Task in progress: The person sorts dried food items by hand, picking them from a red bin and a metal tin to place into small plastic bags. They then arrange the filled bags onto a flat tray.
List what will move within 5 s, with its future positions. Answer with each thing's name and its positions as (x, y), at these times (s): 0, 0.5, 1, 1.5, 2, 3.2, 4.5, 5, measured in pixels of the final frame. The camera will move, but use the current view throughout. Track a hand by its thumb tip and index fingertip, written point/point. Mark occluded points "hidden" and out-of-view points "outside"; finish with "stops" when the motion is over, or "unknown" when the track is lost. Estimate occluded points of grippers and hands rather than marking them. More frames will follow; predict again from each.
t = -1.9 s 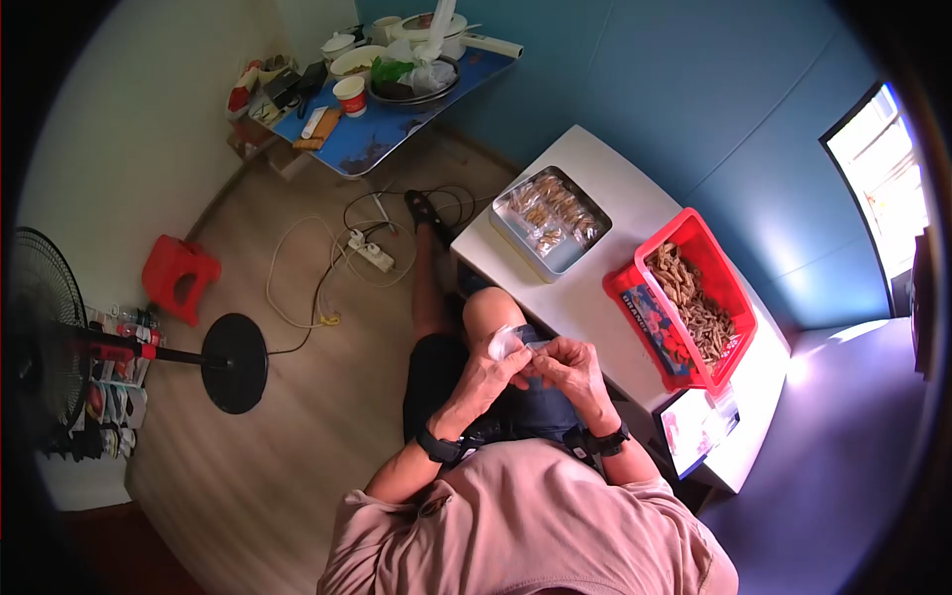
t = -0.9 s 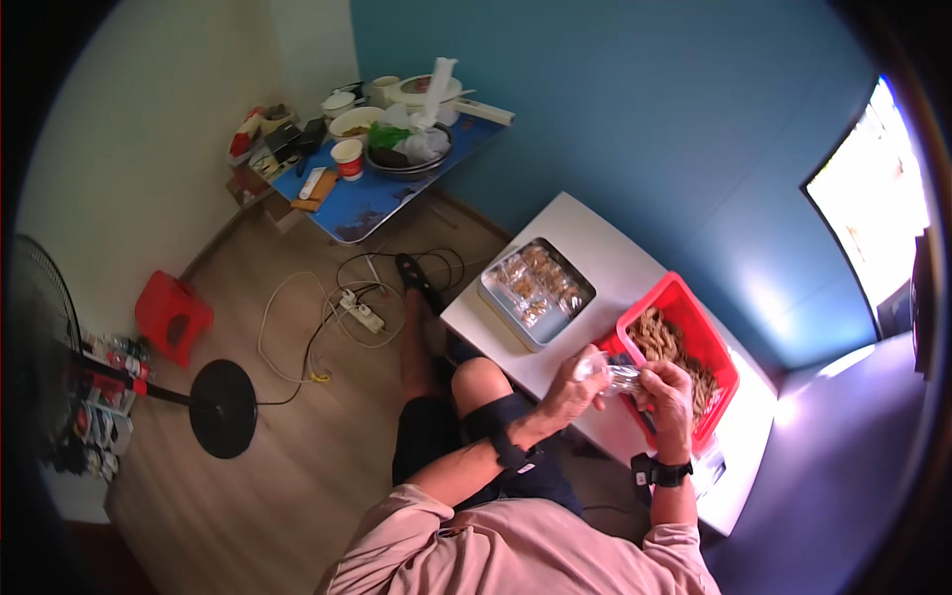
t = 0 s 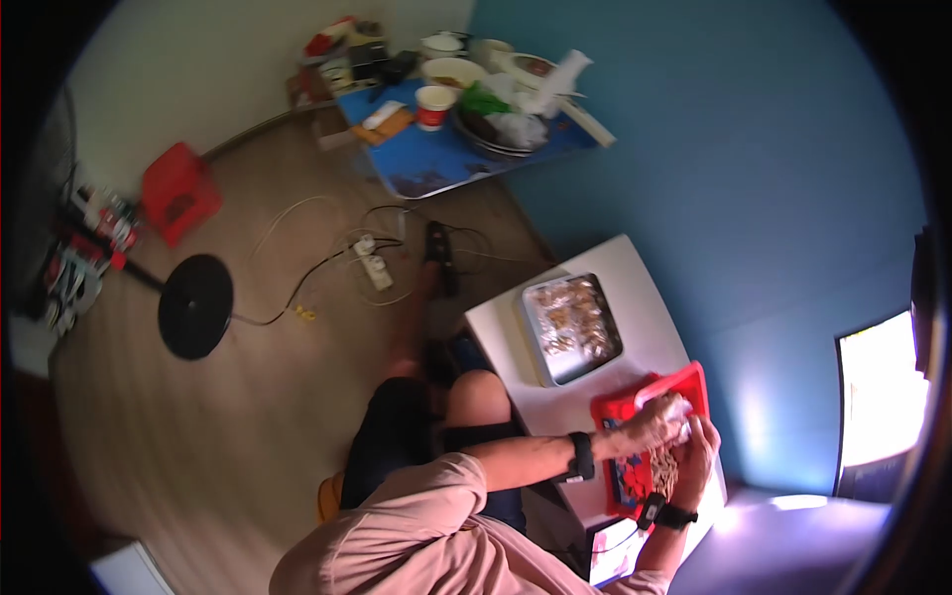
stack of empty clear plastic bags: (677, 411) (674, 409) (637, 405) (580, 405) (513, 453) (472, 426) (496, 410) (492, 406)
small clear bag of dried food: (684, 428) (697, 422) (678, 407) (689, 418) (541, 486) hidden hidden hidden
small clear bag of dried food: hidden hidden hidden hidden hidden (569, 338) (672, 406) (665, 432)
left hand: (682, 426)/(687, 420) (672, 424)/(673, 415) (620, 416)/(634, 404) (592, 441)/(595, 419) (525, 414)/(535, 455) (486, 444)/(481, 441) (515, 418)/(517, 422) (512, 424)/(515, 421)
right hand: (696, 419)/(691, 422) (716, 417)/(714, 417) (692, 403)/(690, 404) (696, 409)/(696, 413) (558, 472)/(557, 467) (565, 349)/(578, 337) (687, 406)/(682, 398) (678, 430)/(678, 433)

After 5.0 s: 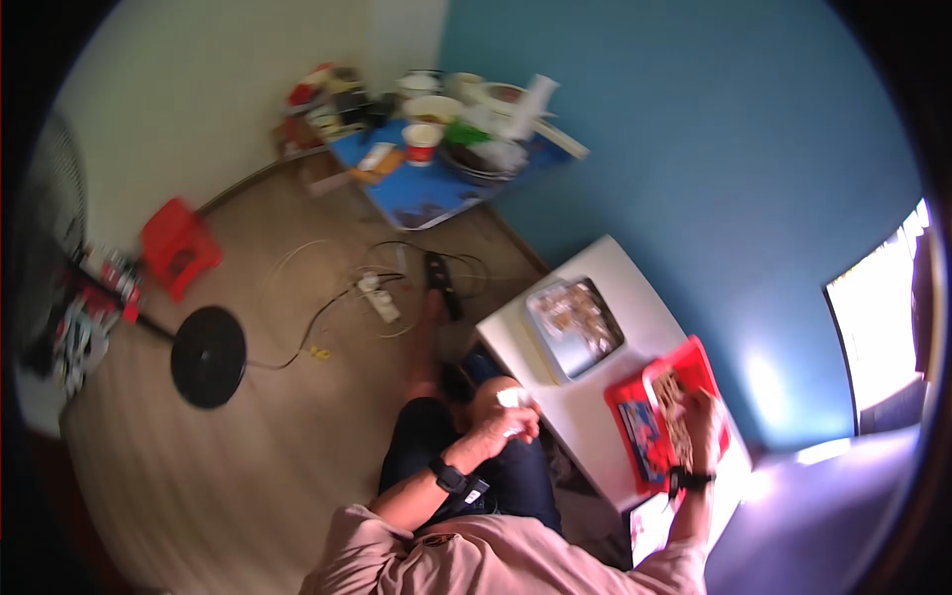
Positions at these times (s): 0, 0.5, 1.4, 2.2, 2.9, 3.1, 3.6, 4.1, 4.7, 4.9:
stack of empty clear plastic bags: (513, 402) (516, 403) (512, 400) (504, 416) (512, 442) (510, 445) (511, 451) (509, 419) (502, 395) (503, 397)
small clear bag of dried food: (677, 402) (672, 401) (686, 402) (537, 429) (520, 430) (517, 434) (512, 435) hidden hidden hidden
left hand: (534, 415)/(537, 413) (531, 412)/(538, 414) (530, 409)/(537, 412) (509, 392)/(526, 420) (528, 452)/(532, 457) (525, 457)/(536, 461) (521, 443)/(538, 448) (518, 427)/(522, 432) (515, 396)/(514, 409) (516, 396)/(513, 411)
right hand: (689, 398)/(689, 401) (677, 398)/(675, 402) (686, 401)/(685, 406) (550, 410)/(545, 410) (528, 432)/(523, 414) (523, 429)/(521, 414) (518, 434)/(520, 430) (541, 370)/(539, 365) (553, 310)/(567, 308) (555, 305)/(569, 297)

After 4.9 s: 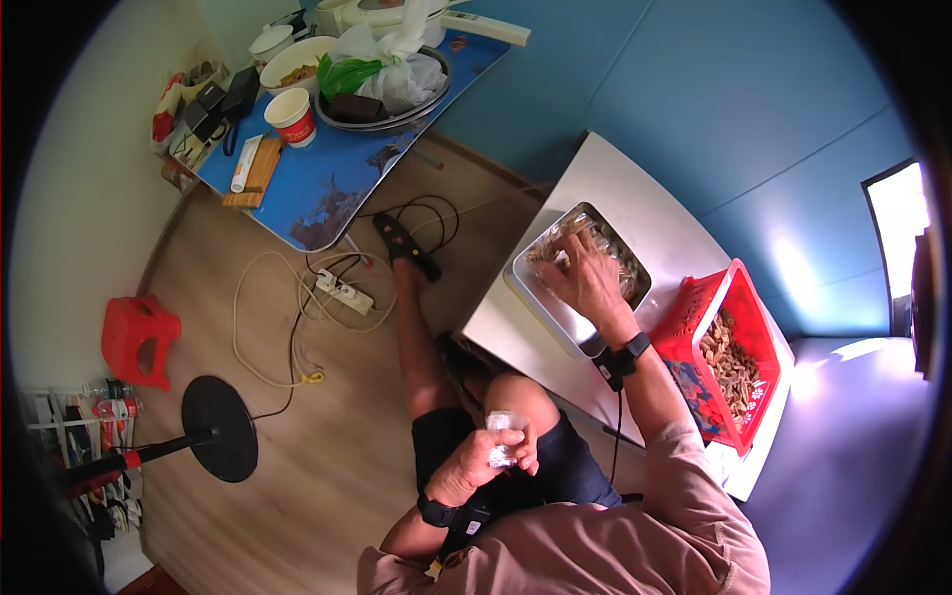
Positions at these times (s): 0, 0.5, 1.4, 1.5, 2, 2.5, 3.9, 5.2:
stack of empty clear plastic bags: (503, 436) (501, 434) (570, 470) (576, 488) (580, 502) (573, 489) (705, 370) (574, 518)
small clear bag of dried food: hidden (564, 265) (588, 462) (594, 479) (595, 494) (596, 477) (759, 344) (585, 508)
left hand: (519, 433)/(521, 447) (517, 433)/(520, 447) (598, 473)/(589, 471) (599, 489)/(590, 489) (606, 507)/(587, 507) (580, 486)/(578, 484) (723, 375)/(725, 380) (561, 488)/(604, 490)
right hand: (544, 268)/(561, 247) (561, 268)/(560, 253) (592, 465)/(592, 470) (597, 483)/(597, 485) (598, 501)/(601, 504) (600, 498)/(599, 492) (777, 346)/(775, 351) (600, 500)/(597, 494)

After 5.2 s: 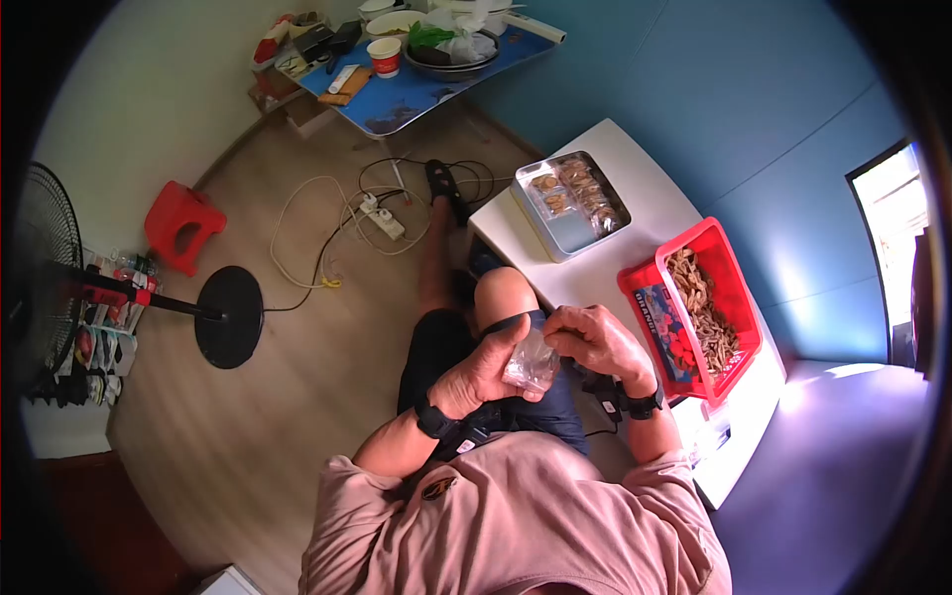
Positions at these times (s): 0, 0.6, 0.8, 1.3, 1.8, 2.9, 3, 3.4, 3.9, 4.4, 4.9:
stack of empty clear plastic bags: (525, 367) (515, 351) (509, 333) (486, 289) (483, 274) (506, 330) (508, 333) (503, 329) (509, 326) (509, 327) (528, 324)
small clear bag of dried food: (537, 353) (526, 334) hidden hidden hidden hidden hidden hidden hidden hidden hidden
small clear bag of dried food: (556, 202) (556, 202) (556, 202) (557, 199) (575, 196) (527, 335) (530, 338) (531, 335) (535, 335) (534, 333) (557, 339)
left hand: (517, 315)/(560, 348) (529, 357)/(546, 360) (516, 339)/(539, 336) (493, 297)/(504, 299) (508, 268)/(513, 273) (530, 338)/(527, 344) (534, 340)/(528, 348) (536, 337)/(527, 347) (530, 335)/(530, 343) (531, 331)/(529, 338) (549, 341)/(553, 336)
right hand: (553, 339)/(551, 334) (544, 319)/(541, 315) (571, 231)/(569, 222) (557, 207)/(571, 200) (572, 205)/(571, 202) (532, 343)/(528, 341) (533, 347)/(531, 346) (531, 350)/(534, 348) (543, 337)/(540, 344) (536, 342)/(535, 348) (574, 325)/(561, 323)

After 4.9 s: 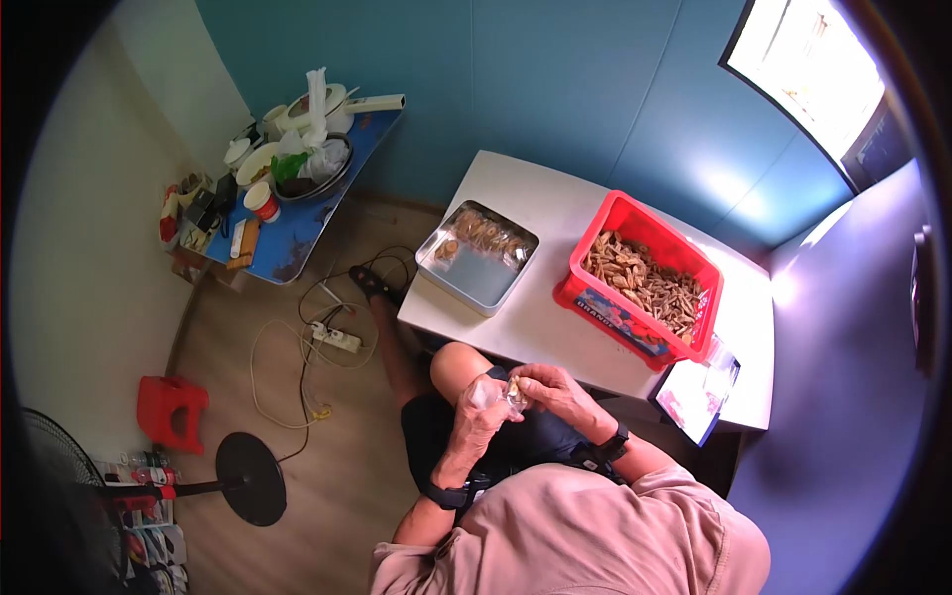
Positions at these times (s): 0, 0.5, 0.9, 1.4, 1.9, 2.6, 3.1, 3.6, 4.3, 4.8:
stack of empty clear plastic bags: (483, 393) (549, 331) (598, 270) (613, 252) (617, 254) (556, 296) (503, 357) (465, 442) (451, 400) (430, 386)
small clear bag of dried food: (515, 393) (587, 341) (641, 263) (645, 263) (653, 249) (632, 243) (557, 358) (462, 419) hidden hidden
left hand: (508, 399)/(511, 391) (573, 341)/(569, 336) (619, 271)/(617, 267) (633, 256)/(634, 251) (627, 255)/(634, 256) (573, 299)/(580, 296) (497, 325)/(527, 344) (461, 412)/(488, 427) (467, 411)/(465, 402) (439, 396)/(441, 396)
right hand: (522, 375)/(514, 375) (604, 325)/(597, 332) (660, 245)/(658, 255) (662, 244)/(647, 256) (669, 235)/(674, 246) (648, 228)/(648, 229) (563, 326)/(561, 327) (471, 408)/(467, 402) (461, 296)/(447, 283) (460, 258)/(436, 237)

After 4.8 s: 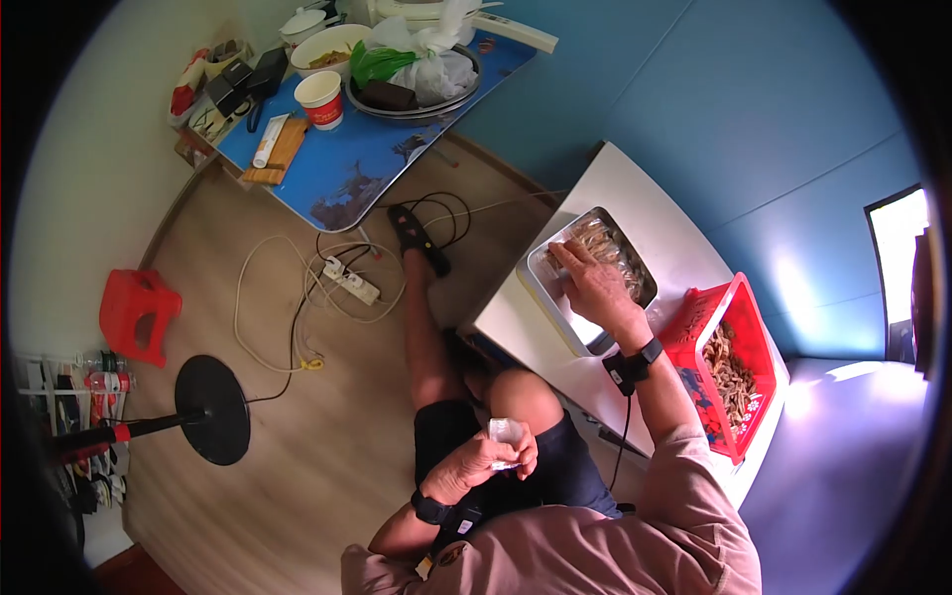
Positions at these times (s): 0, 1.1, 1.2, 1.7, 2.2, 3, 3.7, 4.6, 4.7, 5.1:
stack of empty clear plastic bags: (506, 439) (513, 476) (513, 491) (526, 515) (535, 506) (587, 472) (678, 400) (589, 428) (581, 421) (565, 412)
small clear bag of dried food: (558, 257) (562, 468) (558, 480) (562, 503) (571, 497) (622, 472) (752, 360) (735, 354) (754, 365) (753, 363)
left hand: (517, 456)/(515, 452) (547, 479)/(545, 476) (545, 492)/(539, 488) (563, 514)/(554, 515) (572, 512)/(563, 514) (612, 481)/(613, 470) (697, 412)/(699, 405) (602, 445)/(608, 434) (590, 437)/(597, 424) (569, 435)/(577, 417)
right hand: (574, 281)/(556, 242) (569, 478)/(569, 460) (567, 490)/(566, 472) (570, 517)/(569, 502) (579, 497)/(573, 500) (643, 463)/(629, 462) (764, 361)/(765, 360) (753, 344)/(755, 347) (773, 358)/(773, 363) (760, 349)/(762, 352)

